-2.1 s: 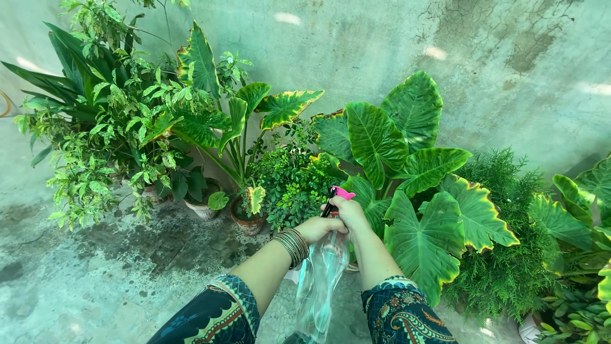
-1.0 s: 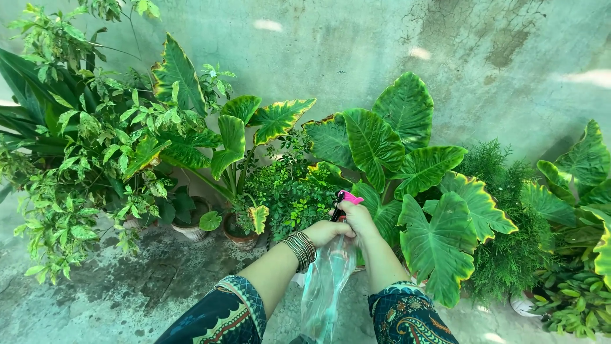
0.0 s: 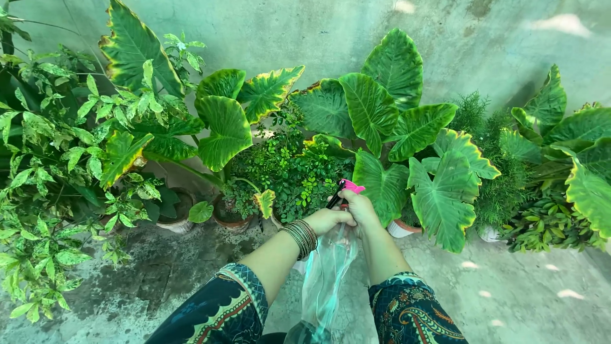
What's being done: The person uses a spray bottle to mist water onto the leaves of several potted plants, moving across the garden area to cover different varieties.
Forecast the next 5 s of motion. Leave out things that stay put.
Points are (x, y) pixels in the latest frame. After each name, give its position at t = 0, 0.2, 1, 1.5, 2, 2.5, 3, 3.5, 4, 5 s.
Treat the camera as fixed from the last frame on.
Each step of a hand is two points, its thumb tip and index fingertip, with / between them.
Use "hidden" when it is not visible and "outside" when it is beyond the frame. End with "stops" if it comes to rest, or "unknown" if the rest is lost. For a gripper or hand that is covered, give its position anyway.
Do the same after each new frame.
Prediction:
clear spray bottle with pink nozzle: (328, 262) (331, 267) (336, 272) (347, 283) (355, 303) (377, 318) (382, 322) (375, 321) (365, 314) (317, 315)
left hand: (353, 221)/(354, 222) (357, 227)/(356, 228) (365, 234)/(367, 234) (378, 244)/(378, 249) (388, 263)/(391, 263) (413, 279)/(413, 280) (419, 280)/(418, 282) (411, 276)/(411, 277) (400, 272)/(400, 277) (355, 277)/(359, 274)
right hand: (343, 191)/(338, 194) (347, 196)/(342, 198) (359, 200)/(353, 204) (373, 209)/(368, 210) (379, 228)/(373, 230) (404, 239)/(397, 239) (406, 239)/(399, 240) (400, 240)/(392, 239) (388, 230)/(378, 231) (349, 241)/(342, 241)

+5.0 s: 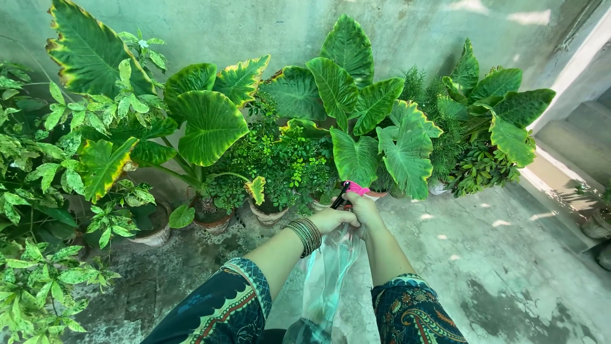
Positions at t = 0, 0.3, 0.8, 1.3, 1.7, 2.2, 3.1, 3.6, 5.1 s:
clear spray bottle with pink nozzle: (331, 263) (329, 266) (327, 270) (327, 271) (328, 270) (337, 278) (345, 282) (347, 279) (368, 280)
left hand: (356, 222)/(358, 220) (357, 226)/(359, 221) (356, 232)/(357, 234) (357, 233)/(357, 232) (359, 234)/(357, 236) (368, 241)/(368, 244) (376, 245)/(376, 247) (374, 238)/(374, 237) (398, 242)/(396, 244)
right hand: (345, 195)/(338, 197) (345, 198)/(342, 201) (348, 204)/(342, 206) (347, 203)/(339, 206) (350, 205)/(341, 208) (361, 211)/(355, 213) (367, 215)/(361, 219) (361, 209)/(353, 211) (386, 212)/(378, 215)

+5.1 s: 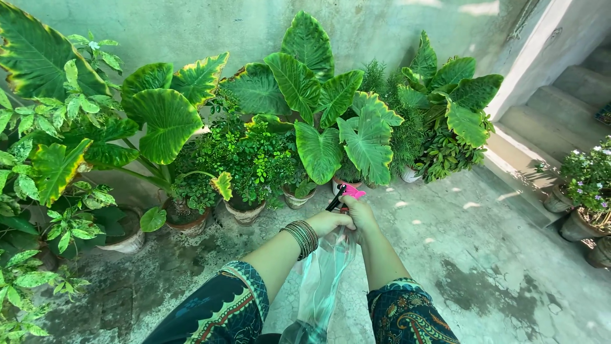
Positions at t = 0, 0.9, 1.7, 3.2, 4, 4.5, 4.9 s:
clear spray bottle with pink nozzle: (327, 264) (331, 264) (323, 260) (262, 233) (244, 234) stops
left hand: (353, 225)/(352, 227) (358, 226)/(357, 230) (347, 219)/(348, 221) (279, 191)/(282, 194) (260, 193)/(263, 193) stops
right hand: (341, 198)/(334, 201) (346, 200)/(340, 202) (333, 192)/(327, 196) (264, 168)/(262, 172) (245, 170)/(241, 176) stops

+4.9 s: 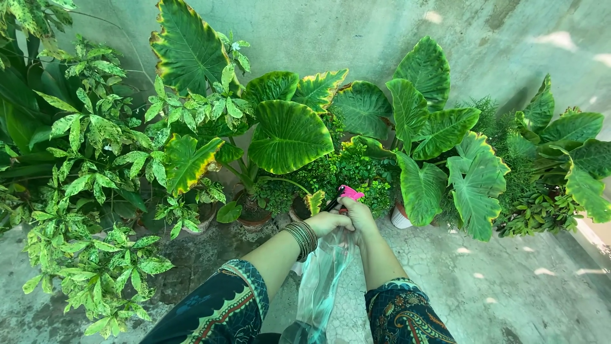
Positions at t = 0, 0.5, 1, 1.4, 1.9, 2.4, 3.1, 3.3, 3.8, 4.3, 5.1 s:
clear spray bottle with pink nozzle: (326, 266) (322, 264) (316, 262) (312, 260) (315, 257) (315, 254) (311, 254) (312, 254) (314, 253) (319, 258) (348, 260)
left hand: (351, 225)/(354, 224) (348, 224)/(350, 221) (340, 222)/(342, 226) (335, 219)/(338, 210) (338, 217)/(339, 220) (340, 214)/(342, 213) (339, 215)/(340, 216) (341, 215)/(339, 218) (343, 215)/(344, 217) (349, 220)/(351, 224) (379, 224)/(379, 225)
right hand: (340, 198)/(337, 203) (336, 196)/(334, 201) (329, 194)/(325, 197) (322, 192)/(320, 196) (325, 191)/(320, 194) (326, 189)/(321, 192) (327, 187)/(323, 189) (329, 186)/(324, 191) (333, 185)/(329, 187) (340, 189)/(336, 193) (371, 195)/(366, 196)

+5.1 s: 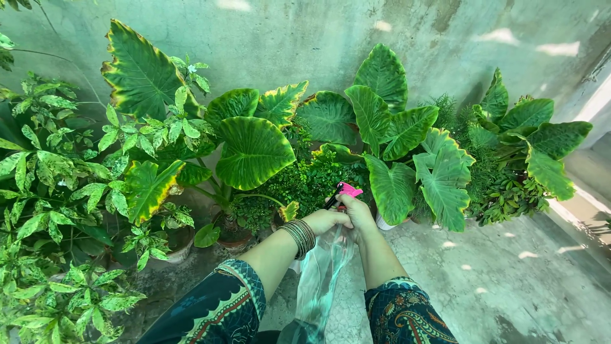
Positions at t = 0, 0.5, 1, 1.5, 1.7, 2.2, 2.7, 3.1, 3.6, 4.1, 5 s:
clear spray bottle with pink nozzle: (325, 263) (352, 252) (368, 250) (392, 258) (401, 261) (412, 268) (407, 276) (401, 283) (392, 304) (393, 316) (389, 301)
left hand: (350, 222)/(351, 223) (376, 212)/(376, 216) (392, 210)/(392, 213) (417, 220)/(417, 224) (428, 224)/(426, 227) (441, 233)/(439, 235) (438, 241)/(436, 242) (434, 250)/(432, 250) (430, 273)/(427, 275) (435, 287)/(433, 290) (430, 273)/(429, 276)
right hand: (339, 195)/(334, 197) (363, 186)/(358, 186) (377, 184)/(371, 186) (407, 193)/(398, 196) (417, 197)/(409, 199) (433, 205)/(423, 207) (429, 211)/(422, 213) (425, 218)/(420, 221) (422, 241)/(415, 242) (430, 254)/(420, 254) (425, 241)/(414, 241)

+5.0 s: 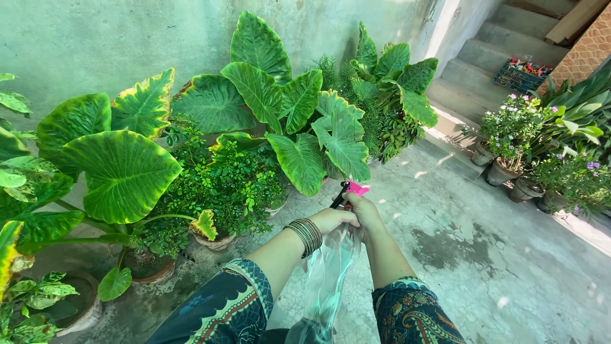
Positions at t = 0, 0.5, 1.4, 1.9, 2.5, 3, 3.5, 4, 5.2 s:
clear spray bottle with pink nozzle: (331, 262) (322, 243) (335, 207) (343, 204) (353, 208) (356, 208) (361, 210) (361, 216) (350, 243)
left hand: (357, 222)/(357, 225) (344, 202)/(346, 202) (348, 168)/(347, 171) (355, 166)/(355, 169) (368, 171)/(366, 174) (370, 171)/(369, 173) (373, 173)/(371, 175) (376, 179)/(375, 180) (367, 203)/(367, 201)
right hand: (345, 194)/(336, 198) (331, 177)/(325, 181) (331, 148)/(327, 152) (341, 146)/(336, 151) (353, 151)/(349, 153) (364, 138)/(352, 147) (363, 140)/(354, 150) (360, 154)/(353, 157) (353, 175)/(345, 180)

